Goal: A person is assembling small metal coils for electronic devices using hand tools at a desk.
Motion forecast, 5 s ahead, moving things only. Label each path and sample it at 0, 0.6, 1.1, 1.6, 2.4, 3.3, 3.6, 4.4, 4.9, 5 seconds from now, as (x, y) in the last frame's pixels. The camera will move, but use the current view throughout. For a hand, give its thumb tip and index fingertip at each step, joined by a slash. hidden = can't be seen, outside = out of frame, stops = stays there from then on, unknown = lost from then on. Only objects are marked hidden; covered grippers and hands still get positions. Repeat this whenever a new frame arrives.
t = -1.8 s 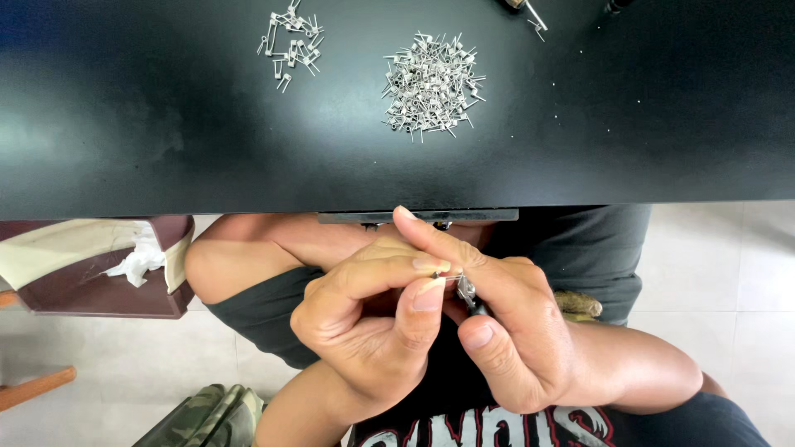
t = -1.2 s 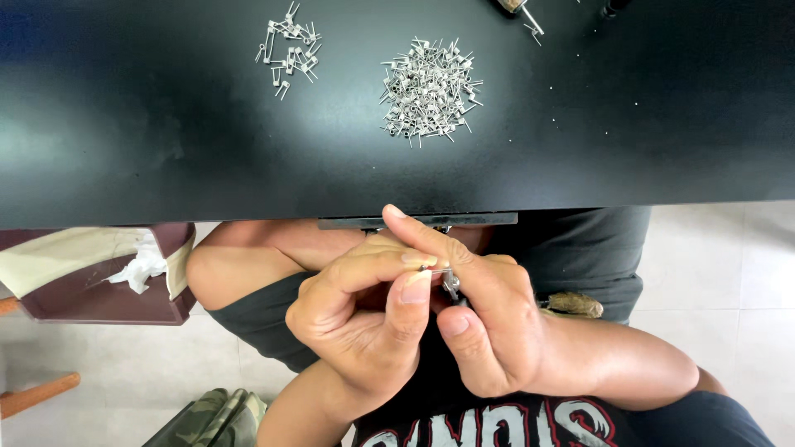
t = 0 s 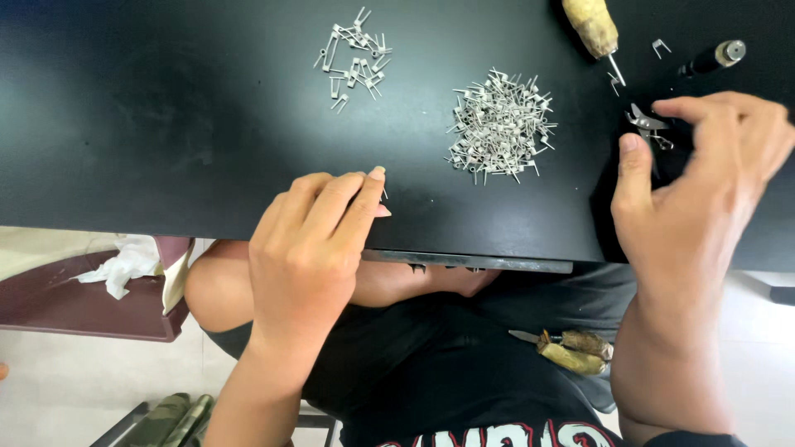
pliers with yellowish wrapped handles: (565, 348) (565, 348) (565, 348) (565, 348) (565, 348) (553, 349) (549, 349) (532, 420) (556, 375) (556, 368)
worn wooden-handled coil rod: hidden (247, 113) (232, 156) (237, 154) hidden (505, 396) (442, 359) (427, 344) (431, 347) (437, 342)
small metal coil: hidden hidden hidden hidden (554, 150) (564, 351) (499, 323) (465, 306) (496, 300) (491, 293)
left hand: (357, 173)/(374, 181) (248, 114)/(294, 165) (260, 145)/(272, 150) (281, 126)/(277, 140) (381, 263)/(387, 323) (569, 399)/(568, 346) (498, 340)/(495, 316) (474, 329)/(465, 307) (494, 322)/(485, 302) (497, 328)/(483, 300)
right hand: (629, 134)/(661, 112) (386, 194)/(387, 189) (503, 149)/(526, 132) (533, 157)/(540, 161) (554, 153)/(566, 151) (550, 362)/(584, 312) (553, 351)/(542, 337) outside/(504, 432) (519, 434)/(510, 360) (512, 413)/(502, 339)

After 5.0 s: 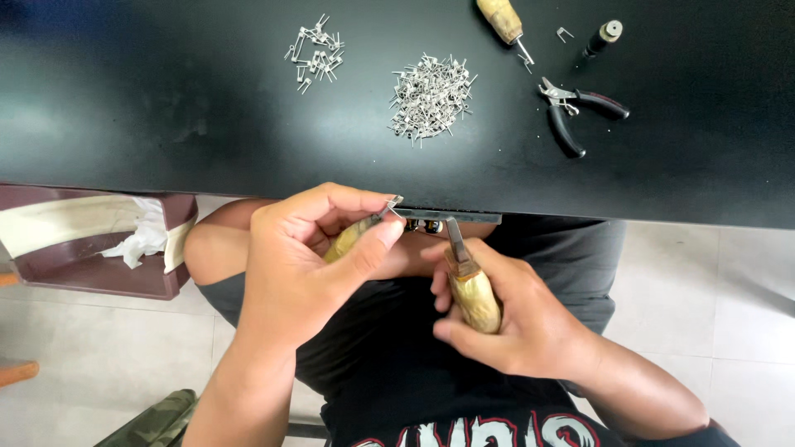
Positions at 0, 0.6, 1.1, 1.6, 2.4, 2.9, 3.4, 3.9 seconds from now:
pliers with yellowish wrapped handles: (471, 289) (440, 276) (450, 285) (450, 295) (441, 286) (463, 271) (475, 309) (479, 320)
worn wooden-handled coil rod: (349, 240) (337, 260) (341, 259) (339, 265) (336, 273) (336, 265) hidden hidden
small metal coil: (393, 202) (396, 225) (399, 224) (389, 223) (379, 235) (387, 230) (391, 284) (396, 356)
left hand: (396, 229)/(390, 211) (390, 247)/(396, 221) (391, 243)/(399, 226) (356, 230)/(381, 212) (355, 246)/(370, 223) (386, 245)/(380, 224) (331, 282)/(367, 301) (400, 349)/(381, 349)
right hand: (434, 330)/(423, 263) (450, 294)/(403, 242) (460, 304)/(415, 246) (461, 334)/(404, 280) (452, 319)/(425, 293) (451, 303)/(416, 251) (461, 318)/(444, 252) (489, 306)/(449, 273)

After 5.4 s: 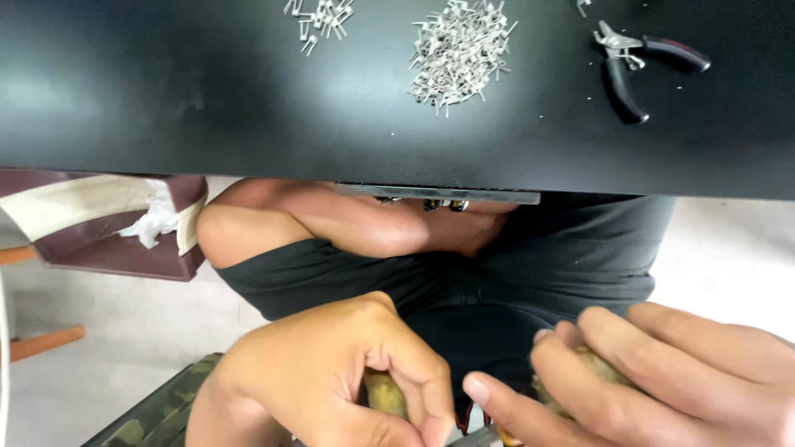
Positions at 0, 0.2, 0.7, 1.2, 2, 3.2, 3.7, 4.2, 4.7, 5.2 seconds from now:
pliers with yellowish wrapped handles: (553, 404) (552, 310) (490, 259) (479, 265) (481, 269) (498, 315) (489, 338) (474, 325) (471, 336) (474, 326)
worn wooden-handled coil rod: (385, 395) (353, 294) (352, 231) (343, 239) (332, 240) hidden (347, 327) (358, 305) (374, 299) (375, 286)
small metal coil: hidden hidden (420, 186) (423, 196) (422, 197) (414, 248) (443, 286) hidden hidden hidden
left hand: outside/(436, 442) (418, 305)/(426, 276) (411, 207)/(412, 185) (410, 221)/(419, 195) (408, 197)/(413, 210) (390, 266)/(384, 281) (421, 294)/(422, 284) (426, 276)/(405, 293) (428, 275)/(411, 296) (410, 283)/(395, 305)
right hand: (516, 378)/(486, 370) (549, 279)/(513, 235) (484, 274)/(450, 219) (476, 280)/(437, 221) (471, 292)/(434, 237) (479, 332)/(436, 289) (445, 341)/(451, 278) (460, 325)/(454, 281) (455, 339)/(456, 271) (460, 331)/(462, 279)

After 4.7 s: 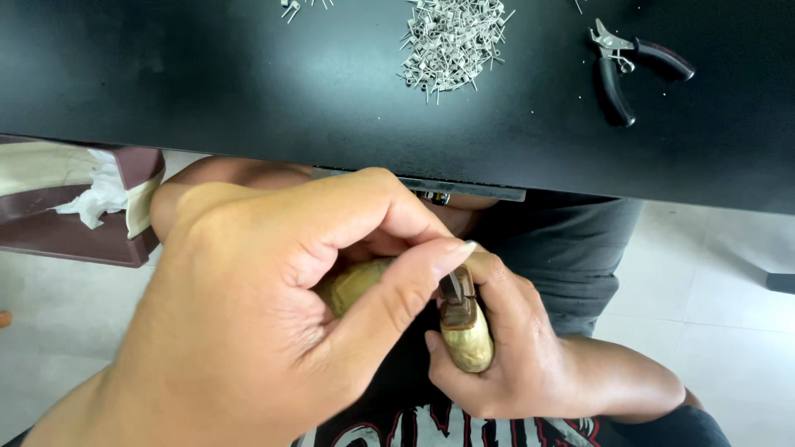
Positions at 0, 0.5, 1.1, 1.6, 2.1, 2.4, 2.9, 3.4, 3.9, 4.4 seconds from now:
black-handled wire cutters: (620, 53) (620, 53) (620, 53) (620, 53) (688, 111) (509, 238) (489, 256) (484, 251) (476, 262) (451, 228)
pliers with yellowish wrapped handles: (463, 328) (473, 322) (507, 296) (523, 299) stops
worn wooden-handled coil rod: (358, 284) (357, 271) (363, 217) (355, 183) hidden hidden hidden hidden hidden hidden
small metal coil: hidden hidden (445, 217) (436, 188) (452, 177) (472, 184) (474, 209) (470, 210) (468, 217) (447, 183)
left hand: (420, 260)/(399, 283) (398, 269)/(379, 293) (452, 201)/(425, 235) (445, 174)/(424, 201) (436, 184)/(435, 180) (463, 193)/(465, 195) (460, 219)/(464, 213) (458, 219)/(463, 208) (456, 226)/(456, 213) (434, 190)/(435, 186)
right hand: (434, 330)/(440, 260) (440, 323)/(446, 268) (526, 317)/(505, 277) (597, 108)/(671, 48) (661, 149)/(660, 108) (551, 275)/(452, 147) (513, 290)/(443, 153) (508, 287)/(446, 149) (498, 296)/(449, 152) (472, 244)/(432, 139)

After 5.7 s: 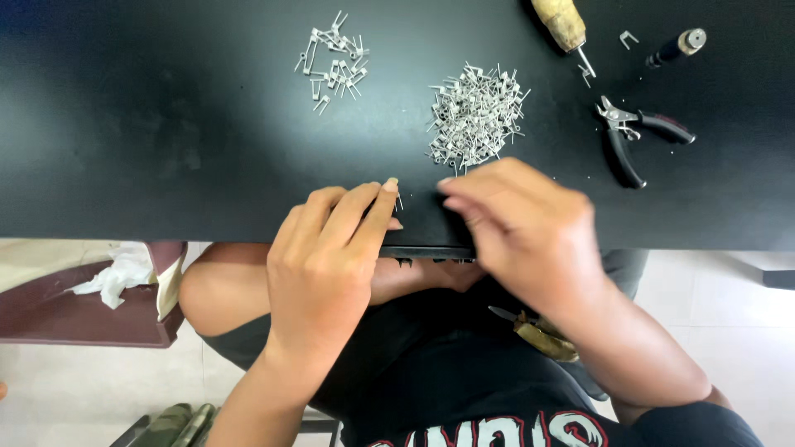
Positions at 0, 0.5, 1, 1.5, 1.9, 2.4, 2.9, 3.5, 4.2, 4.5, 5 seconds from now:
pliers with yellowish wrapped handles: (539, 333) (539, 333) (539, 333) (539, 333) (539, 333) hidden hidden (450, 299) (485, 315) (504, 323) (652, 233)
worn wooden-handled coil rod: hidden (244, 183) (234, 136) (244, 151) (236, 103) (475, 337) (475, 421) (374, 338) (384, 375) (367, 362) (273, 68)
left hand: (371, 193)/(387, 190) (278, 149)/(281, 176) (276, 133)/(281, 125) (266, 137)/(280, 127) (198, 51)/(218, 87) (268, 370)/(484, 364) outside/(463, 442) (388, 346)/(401, 298) (419, 362)/(417, 386) (409, 348)/(414, 358) (293, 37)/outside
right hand: (457, 194)/(443, 189) (370, 169)/(374, 174) (677, 216)/(665, 219) (705, 208)/(683, 205) (684, 227)/(660, 241) (598, 338)/(554, 283) (515, 446)/(461, 355) (465, 316)/(451, 297) (462, 324)/(461, 308) (519, 340)/(491, 326) (670, 239)/(675, 252)

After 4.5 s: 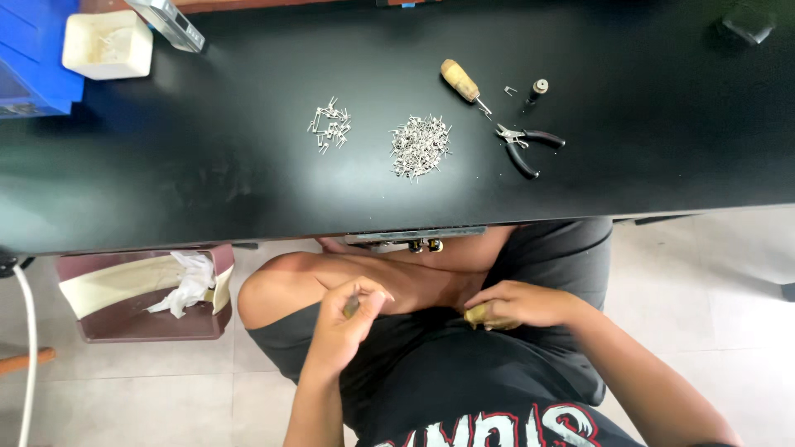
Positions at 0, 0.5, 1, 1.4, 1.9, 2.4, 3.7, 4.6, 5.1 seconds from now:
pliers with yellowish wrapped handles: (484, 315) (556, 206) (564, 156) (490, 111) (463, 60) (497, 123) (487, 271) (478, 270) (476, 271)
worn wooden-handled coil rod: (352, 305) (287, 121) (325, 95) (298, 95) (274, 88) (271, 89) (392, 272) stops
pale wooden-handled coil rod: (460, 81) (460, 81) (460, 81) (460, 81) (450, 49) (463, 52) stops
small metal coil: (486, 113) (486, 113) (486, 113) hidden hidden hidden (432, 248) (430, 254) (428, 254)
left hand: (381, 293)/(387, 304) (297, 103)/(289, 84) (336, 84)/(332, 83) (312, 71)/(321, 74) (283, 78)/(295, 67) (286, 72)/(285, 73) (421, 261)/(422, 232) (420, 267)/(425, 245) (417, 267)/(420, 253)
right hand: (483, 309)/(466, 309) (531, 187)/(533, 193) (548, 145)/(567, 146) (479, 107)/(491, 99) (466, 68)/(470, 54) (490, 117)/(487, 102) (441, 253)/(451, 244) (430, 255)/(443, 252) (429, 255)/(439, 254)

